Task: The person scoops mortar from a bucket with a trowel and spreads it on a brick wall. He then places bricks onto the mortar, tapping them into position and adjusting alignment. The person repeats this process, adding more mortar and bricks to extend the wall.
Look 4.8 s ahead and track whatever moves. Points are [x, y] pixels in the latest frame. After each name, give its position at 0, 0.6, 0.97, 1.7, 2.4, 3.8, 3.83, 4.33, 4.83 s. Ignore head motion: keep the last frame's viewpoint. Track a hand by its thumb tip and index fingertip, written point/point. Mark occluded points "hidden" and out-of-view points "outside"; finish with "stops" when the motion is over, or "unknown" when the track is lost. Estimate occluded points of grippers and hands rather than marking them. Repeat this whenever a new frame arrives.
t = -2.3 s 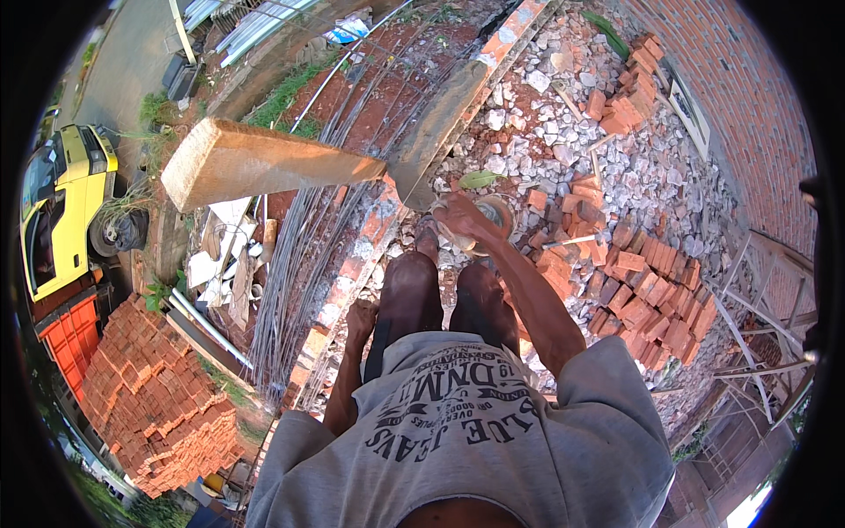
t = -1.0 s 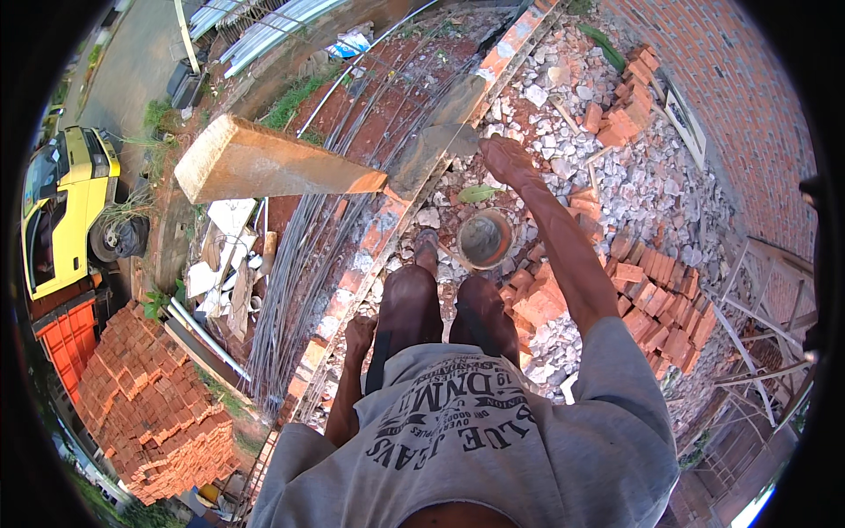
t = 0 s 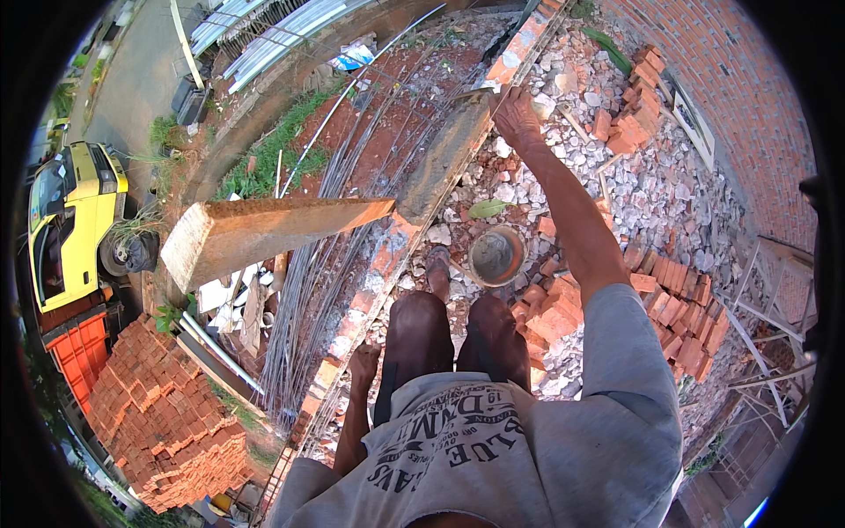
steel trowel: [478, 98] [450, 175] [522, 190] [528, 316] [533, 350] [594, 369] [592, 373] [556, 370] [555, 360]
whole red brick: hidden hidden hidden [552, 325] [559, 330] [458, 84] [456, 87] [461, 119] [466, 119]
left hand: [378, 344]/[375, 359] [383, 340]/[378, 352] [379, 349]/[378, 357] [499, 285]/[490, 274] [533, 328]/[545, 318] [463, 97]/[446, 85] [462, 103]/[446, 93] [463, 134]/[441, 104] [467, 133]/[447, 106]
right hand: [505, 109]/[505, 101] [484, 185]/[481, 174] [534, 238]/[542, 217] [504, 328]/[508, 331] [526, 367]/[521, 369] [568, 379]/[566, 388] [567, 382]/[565, 391] [530, 394]/[533, 399] [532, 386]/[535, 392]

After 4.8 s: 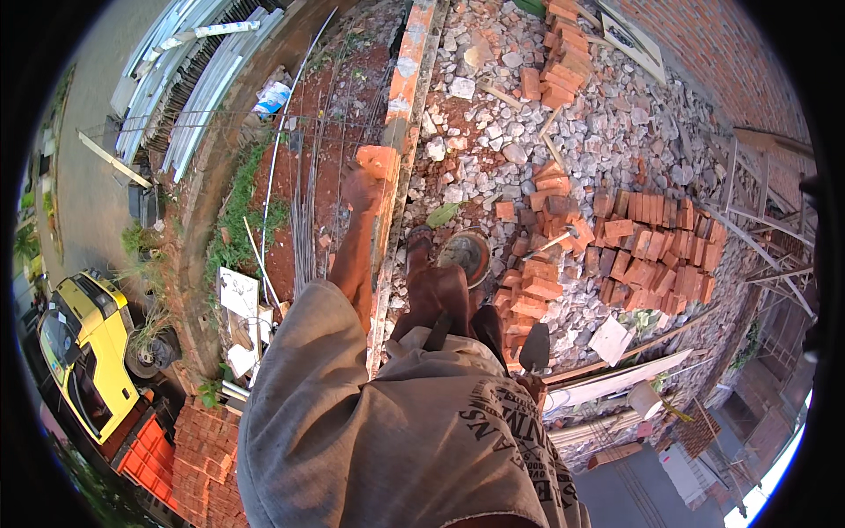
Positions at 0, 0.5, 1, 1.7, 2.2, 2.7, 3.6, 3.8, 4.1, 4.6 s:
steel trowel: [535, 351] [531, 341] [527, 339] [521, 335] [520, 326] [519, 318] [510, 338] [504, 339] [498, 358] [497, 382]
left hand: [385, 181]/[356, 165] [387, 180]/[356, 164] [395, 184]/[362, 168] [374, 164]/[368, 167] [374, 164]/[367, 166] [375, 161]/[367, 165] [343, 142]/[322, 153] [384, 130]/[361, 115] [523, 246]/[519, 222] [522, 284]/[522, 276]
right hand: [518, 381]/[524, 382] [518, 372]/[526, 372] [511, 376]/[520, 368] [513, 366]/[519, 367] [512, 357]/[519, 359] [512, 351]/[519, 349] [500, 368]/[504, 368] [492, 364]/[490, 365] [486, 378]/[479, 378] [484, 400]/[480, 402]

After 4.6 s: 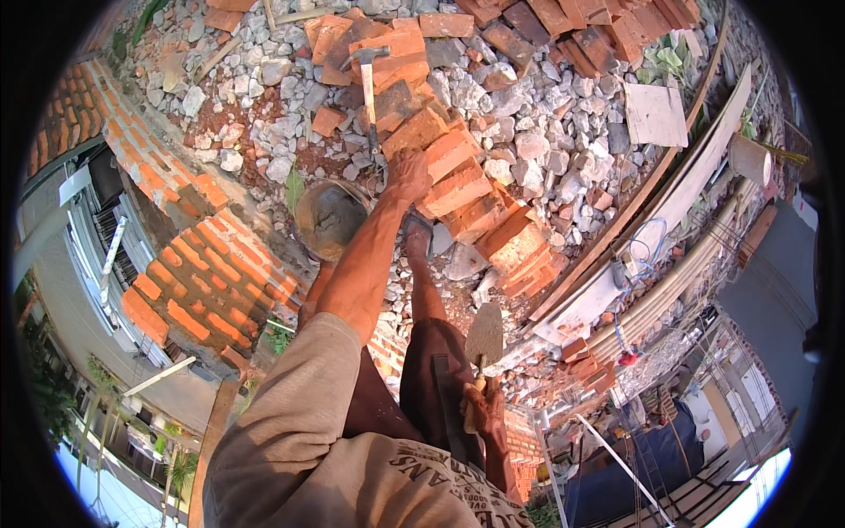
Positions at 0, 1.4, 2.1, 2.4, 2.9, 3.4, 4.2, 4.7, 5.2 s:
steel trowel: [485, 339] [392, 275] [445, 287] [440, 293] [419, 288] [416, 292] [372, 313] [259, 337] [229, 342]
whole red brick: [445, 156] [205, 353] [202, 348] [200, 350] [196, 355] [196, 351] [194, 358] stops
left hand: [421, 174]/[416, 163] [216, 327]/[205, 339] [208, 315]/[195, 335] [209, 317]/[195, 339] [207, 322]/[192, 349] [230, 330]/[210, 353] [290, 302]/[284, 296] [310, 343]/[304, 336] [332, 361]/[318, 356]
right hand: [468, 385]/[473, 385] [441, 343]/[453, 315] [482, 342]/[503, 326] [478, 344]/[499, 328] [464, 344]/[486, 327] [453, 349]/[476, 330] [410, 368]/[430, 345] [277, 359]/[286, 357] [233, 352]/[246, 352]

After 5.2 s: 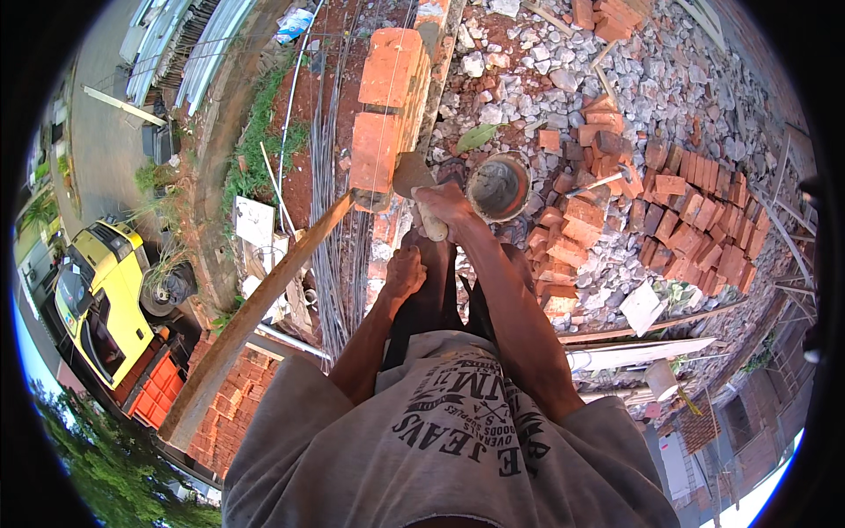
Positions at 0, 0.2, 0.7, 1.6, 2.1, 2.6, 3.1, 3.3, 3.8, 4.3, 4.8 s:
steel trowel: [415, 181] [415, 157] [509, 194] [497, 223] [594, 274] [614, 251] [663, 233] [645, 229] [678, 251] [745, 284] [721, 327]
broken red brick piece: [549, 140] [549, 140] [549, 140] [541, 137] [450, 212] [454, 228] [612, 236] [616, 234] [622, 248] [615, 241] [620, 246]
left hand: [424, 266]/[415, 253] [427, 261]/[419, 251] [434, 224]/[421, 212] [529, 149]/[526, 129] [463, 223]/[433, 205] [435, 212]/[442, 193] [575, 209]/[596, 181] [589, 207]/[601, 184] [590, 208]/[605, 193] [590, 200]/[597, 181] [596, 206]/[601, 186]
right hand: [413, 192]/[415, 203] [425, 177]/[420, 183] [512, 230]/[505, 228] [491, 252]/[488, 252] [584, 292]/[582, 295] [603, 289]/[609, 284] [628, 311]/[653, 292] [624, 302]/[647, 283] [649, 313]/[662, 310] [666, 326]/[679, 326] [665, 323]/[679, 324]

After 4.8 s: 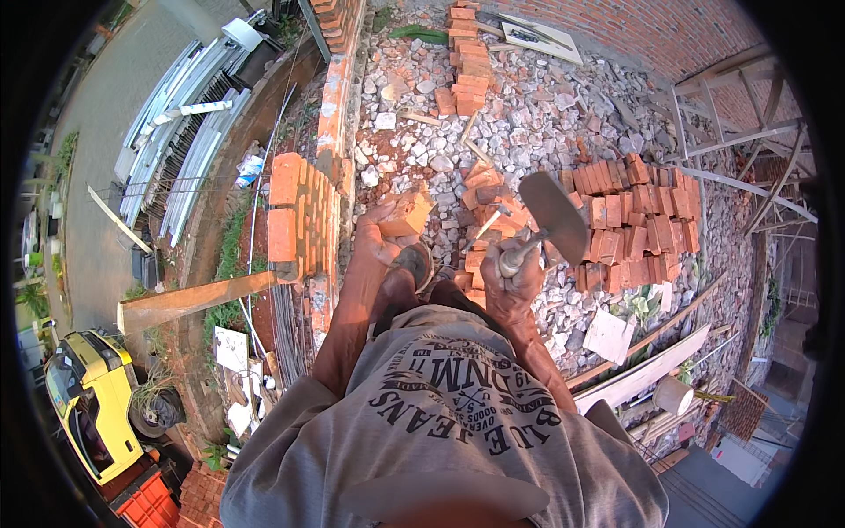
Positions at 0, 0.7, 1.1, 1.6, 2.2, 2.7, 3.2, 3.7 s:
steel trowel: [552, 222] [575, 193] [510, 219] [454, 193] [479, 229] [472, 175] [474, 187] [447, 197]
broken red brick piece: [407, 215] [409, 217] [409, 215] [414, 216] [415, 224] [421, 209] [424, 201] [415, 209]
left hand: [388, 202]/[402, 194] [392, 203]/[406, 194] [397, 203]/[408, 199] [414, 216]/[408, 204] [416, 225]/[410, 215] [421, 208]/[417, 197] [395, 203]/[415, 169] [406, 211]/[415, 188]
right hand: [480, 250]/[496, 243] [487, 248]/[504, 242] [469, 260]/[484, 245] [468, 265]/[481, 255] [462, 269]/[476, 242] [475, 249]/[489, 236] [468, 266]/[479, 250] [463, 275]/[479, 261]

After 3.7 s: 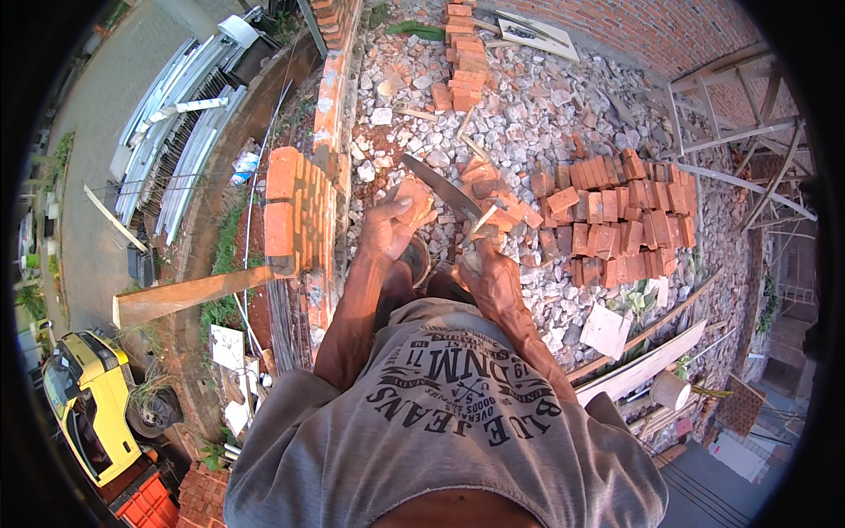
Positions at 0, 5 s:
broken red brick piece: [413, 201] [285, 271]
left hand: [404, 203]/[413, 180] [292, 264]/[293, 272]

